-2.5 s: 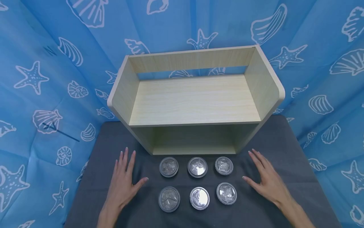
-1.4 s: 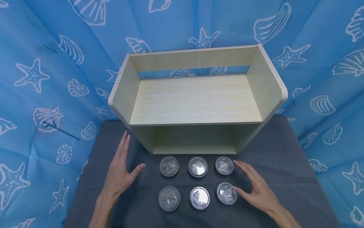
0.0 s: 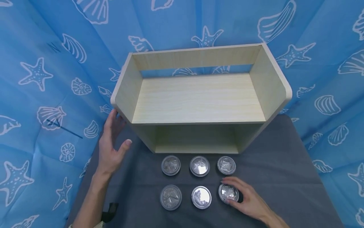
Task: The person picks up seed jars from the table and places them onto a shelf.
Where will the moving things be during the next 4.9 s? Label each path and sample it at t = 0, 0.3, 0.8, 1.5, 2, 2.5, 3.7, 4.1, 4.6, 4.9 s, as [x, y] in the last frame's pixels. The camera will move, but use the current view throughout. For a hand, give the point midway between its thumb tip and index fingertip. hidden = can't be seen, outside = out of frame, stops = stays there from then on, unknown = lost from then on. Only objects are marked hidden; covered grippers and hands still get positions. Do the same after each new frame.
clear lidded seed jar: [229, 193] [229, 193] [229, 193] [229, 190] [230, 184] [225, 178] [209, 151] [202, 144] [188, 135] [181, 125]
left hand: [126, 125] [124, 119] [123, 113] [119, 102] [119, 95] [120, 91] [121, 86] stops
right hand: [227, 191] [227, 192] [228, 193] [229, 190] [229, 185] [224, 178] [208, 153] [201, 146] [189, 135] [181, 125]

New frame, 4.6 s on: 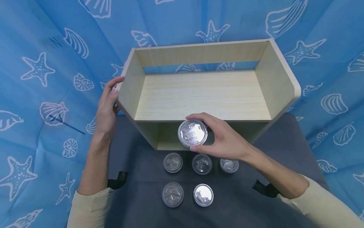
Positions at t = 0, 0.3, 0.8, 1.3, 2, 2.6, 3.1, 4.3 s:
clear lidded seed jar: [192, 134] [185, 123] [171, 110] [161, 99] [151, 93] stops
right hand: [193, 134] [185, 123] [170, 108] [161, 96] [152, 89] [150, 89] [149, 89] [185, 96]

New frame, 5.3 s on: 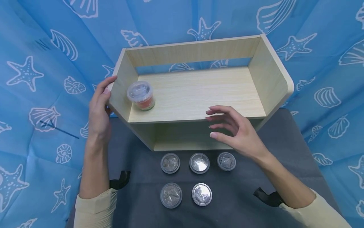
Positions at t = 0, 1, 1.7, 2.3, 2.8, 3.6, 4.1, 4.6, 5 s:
right hand: [215, 122] [228, 141] [231, 149] [231, 154] [229, 157] [228, 161] [228, 160] [229, 158] [227, 155]

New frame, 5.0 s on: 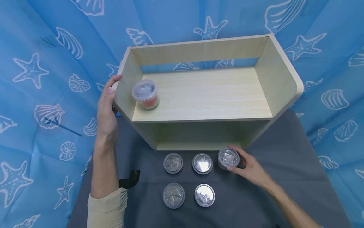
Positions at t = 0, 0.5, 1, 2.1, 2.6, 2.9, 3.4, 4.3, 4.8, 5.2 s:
clear lidded seed jar: [229, 158] [229, 151] [225, 146] [218, 109] [208, 92] [202, 86] [194, 88] stops
right hand: [231, 156] [231, 150] [228, 146] [221, 105] [211, 87] [208, 82] [201, 83] [205, 86] [213, 97] [217, 113]

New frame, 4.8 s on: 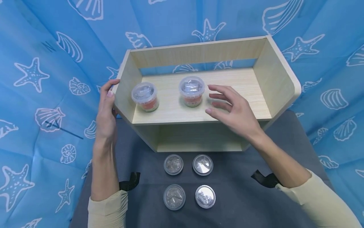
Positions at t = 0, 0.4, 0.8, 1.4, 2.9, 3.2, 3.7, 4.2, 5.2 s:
right hand: [211, 99] [216, 114] [217, 137] [215, 158] [206, 189] [205, 191] [205, 195] [205, 196] [207, 193]

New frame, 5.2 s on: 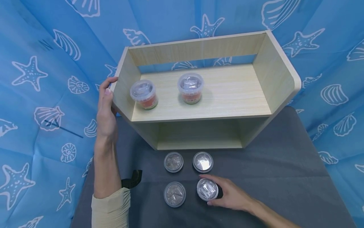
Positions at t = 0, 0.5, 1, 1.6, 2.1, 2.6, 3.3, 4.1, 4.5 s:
clear lidded seed jar: [207, 189] [209, 179] [213, 171] [219, 158] [225, 148] [232, 130] [239, 101] [237, 86] [236, 85]
right hand: [207, 190] [210, 180] [215, 170] [221, 157] [228, 147] [237, 128] [244, 97] [244, 79] [243, 78]

